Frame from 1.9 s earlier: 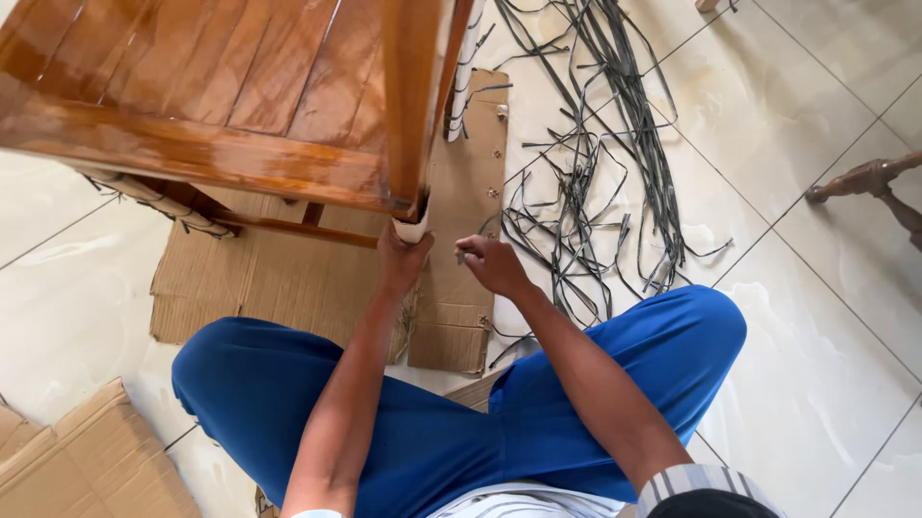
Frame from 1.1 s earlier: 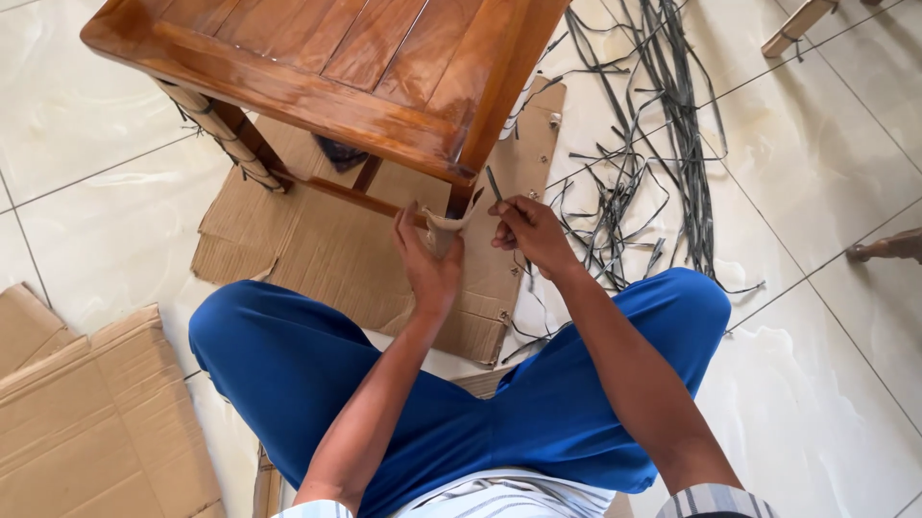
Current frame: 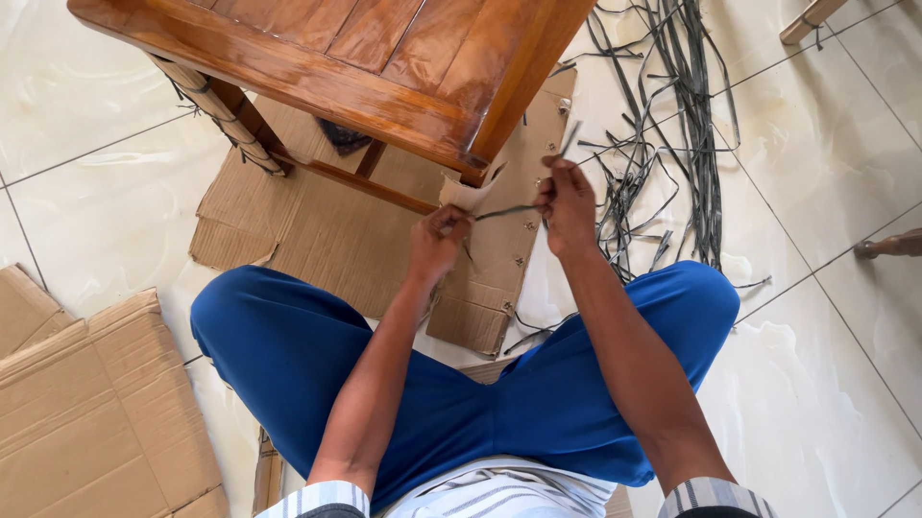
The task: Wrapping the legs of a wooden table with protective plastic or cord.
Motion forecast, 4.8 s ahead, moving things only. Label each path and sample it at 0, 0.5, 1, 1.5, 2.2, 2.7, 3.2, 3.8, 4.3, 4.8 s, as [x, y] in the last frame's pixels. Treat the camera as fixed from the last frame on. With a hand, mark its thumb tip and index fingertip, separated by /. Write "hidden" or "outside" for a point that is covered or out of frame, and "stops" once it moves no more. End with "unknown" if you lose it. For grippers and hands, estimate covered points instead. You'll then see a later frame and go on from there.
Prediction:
small curled cardboard sleeve: [464, 199] [464, 199] [464, 199] [459, 218] [456, 209] [461, 208] [462, 203] [454, 207] stops
dark plastic tie strip: [507, 211] [551, 205] [552, 221] [496, 231] [494, 217] [503, 265] [502, 263] [506, 212] [553, 165] [549, 179]
left hand: [469, 224]/[474, 229] [442, 226]/[441, 233] [416, 214]/[410, 216] [364, 203]/[365, 206] [412, 247]/[418, 217] [460, 316]/[456, 317] [408, 335]/[400, 340] [389, 242]/[396, 229] [427, 279]/[418, 285] [445, 298]/[448, 272]
right hand: [560, 161]/[547, 162] [727, 134]/[720, 125] [706, 119]/[697, 121] [475, 234]/[462, 222] [469, 213]/[466, 225] [470, 207]/[470, 214] [475, 208]/[474, 209] [484, 199]/[486, 201] [529, 155]/[537, 155] [537, 169]/[529, 184]

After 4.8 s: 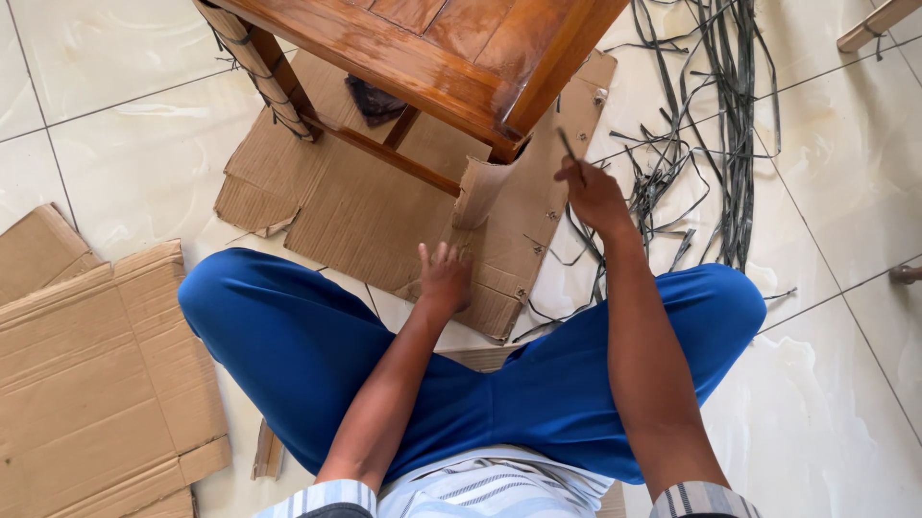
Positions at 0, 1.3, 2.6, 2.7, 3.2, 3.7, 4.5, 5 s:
small curled cardboard sleeve: [480, 190] [493, 173] [499, 166] [500, 167] [501, 167] [505, 168] [493, 178] [490, 177]
dark plastic tie strip: [579, 173] [546, 185] [502, 216] [501, 217] [461, 190] [472, 187] [489, 204] [498, 219]
left hand: [460, 283]/[465, 258] [495, 194]/[472, 153] [480, 144]/[489, 142] [479, 142]/[482, 148] [489, 183]/[486, 178] [499, 185]/[494, 176] [503, 206]/[497, 200] [507, 228]/[507, 226]
right hand: [569, 162]/[558, 176] [536, 176]/[528, 163] [485, 177]/[504, 142] [484, 179]/[504, 144] [482, 175]/[503, 140] [509, 180]/[537, 169] [508, 189]/[501, 195] [496, 193]/[494, 199]

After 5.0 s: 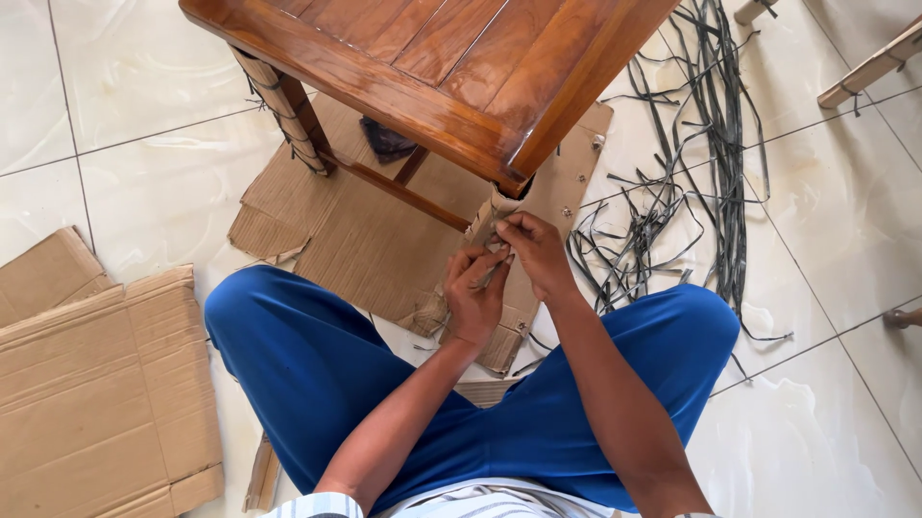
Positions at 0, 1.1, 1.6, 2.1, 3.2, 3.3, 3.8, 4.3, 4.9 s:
dark plastic tie strip: [500, 248] [492, 234] [489, 236] [491, 224] [496, 218] [494, 219] [493, 222] [507, 214] [505, 216]
left hand: [509, 256]/[509, 254] [486, 241]/[483, 254] [485, 235]/[480, 251] [467, 224]/[483, 230] [477, 212]/[497, 219] [478, 216]/[496, 217] [486, 225]/[482, 237] [469, 213]/[477, 231] [469, 213]/[480, 227]
right hand: [499, 224]/[496, 229] [508, 230]/[501, 227] [504, 236]/[498, 234] [496, 229]/[495, 231] [503, 224]/[501, 226] [503, 225]/[499, 229] [509, 226]/[504, 231] [542, 197]/[541, 187] [544, 172]/[540, 166]

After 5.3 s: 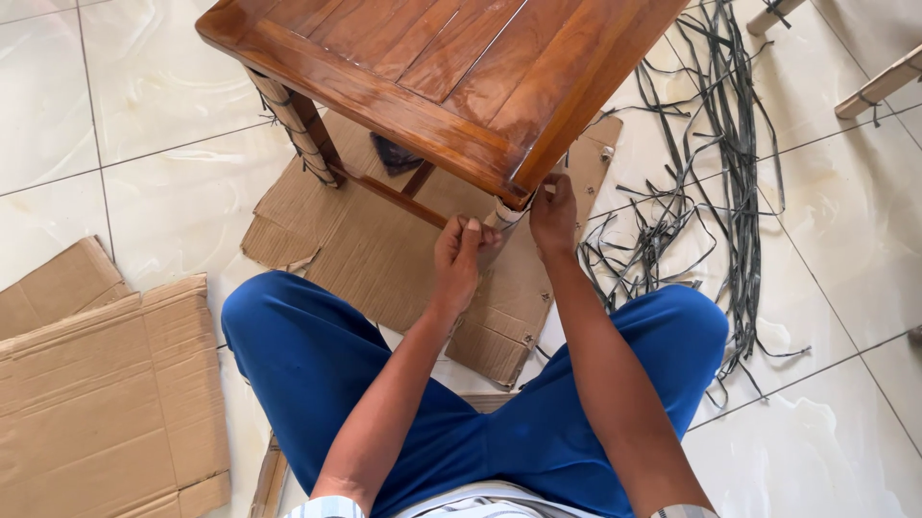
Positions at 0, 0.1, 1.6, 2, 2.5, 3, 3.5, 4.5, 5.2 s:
left hand: [471, 219]/[482, 235] [472, 220]/[482, 234] [507, 229]/[514, 224] [504, 228]/[509, 226] [499, 227]/[508, 223] [507, 231]/[503, 226] [503, 227]/[498, 228] [485, 215]/[482, 211] [488, 245]/[464, 228]
right hand: [544, 176]/[540, 176] [550, 186]/[546, 192] [518, 231]/[519, 233] [518, 233]/[527, 233] [513, 234]/[511, 229] [511, 240]/[508, 232] [504, 241]/[507, 234] [506, 244]/[509, 243] [527, 293]/[531, 286]

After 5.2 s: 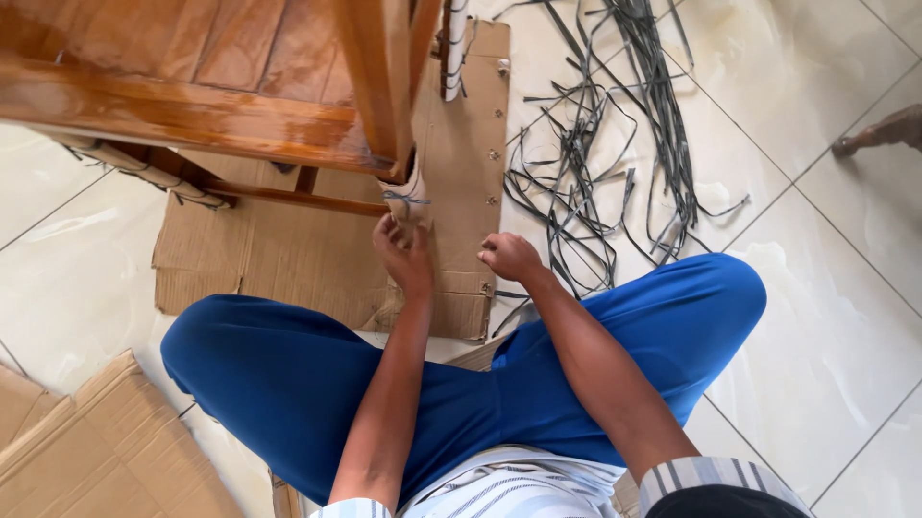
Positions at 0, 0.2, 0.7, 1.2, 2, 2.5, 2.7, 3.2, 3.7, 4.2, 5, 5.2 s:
dark plastic tie strip: hidden hidden hidden hidden hidden hidden hidden hidden [555, 209] [537, 215] [554, 199] [545, 182]
tangle of dark plastic strips: [569, 180] [569, 180] [569, 180] [591, 157] [562, 166] [558, 114] stops
left hand: [422, 225]/[391, 215] [447, 252]/[433, 250] [488, 285]/[483, 278] [489, 283]/[484, 278] [485, 267]/[483, 264] [487, 279]/[483, 274] [482, 278]/[479, 274] [473, 279]/[469, 276] [473, 278]/[470, 275] [475, 276]/[473, 273] [468, 278]/[466, 275] [471, 271]/[469, 268]
right hand: [481, 256]/[484, 247] [504, 238]/[508, 231] [573, 211]/[583, 207] [582, 220]/[592, 223] [508, 238]/[510, 237] [548, 222]/[553, 221] [568, 200]/[577, 194] [575, 189]/[594, 178] [571, 209]/[586, 203] [557, 213]/[562, 207] [557, 202]/[564, 197] [541, 199]/[541, 189]

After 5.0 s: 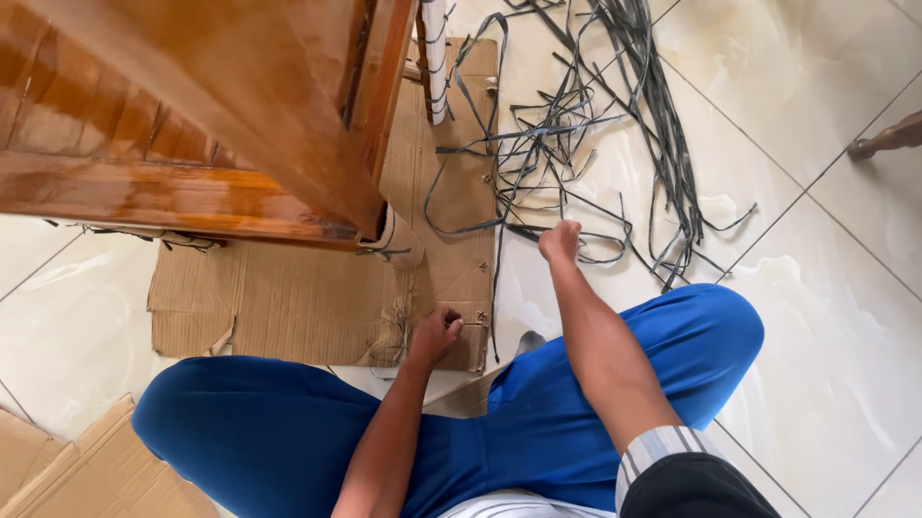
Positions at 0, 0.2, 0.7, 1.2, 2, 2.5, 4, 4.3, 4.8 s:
dark plastic tie strip: [547, 230] [535, 217] [441, 292] [436, 306] [417, 304] [415, 283] [394, 253] [391, 261] [394, 269]
left hand: [459, 324]/[458, 319] [462, 318]/[461, 313] [440, 296]/[440, 297] [432, 295]/[428, 289] [400, 297]/[370, 287] [366, 289]/[364, 287] [363, 272]/[369, 270] [375, 275]/[378, 271] [388, 276]/[387, 274]
right hand: [551, 233]/[559, 226] [531, 236]/[531, 224] [447, 307]/[444, 301] [438, 318]/[439, 307] [426, 312]/[428, 310] [452, 280]/[457, 285] [414, 235]/[414, 240] [411, 258]/[408, 260] [404, 277]/[401, 278]

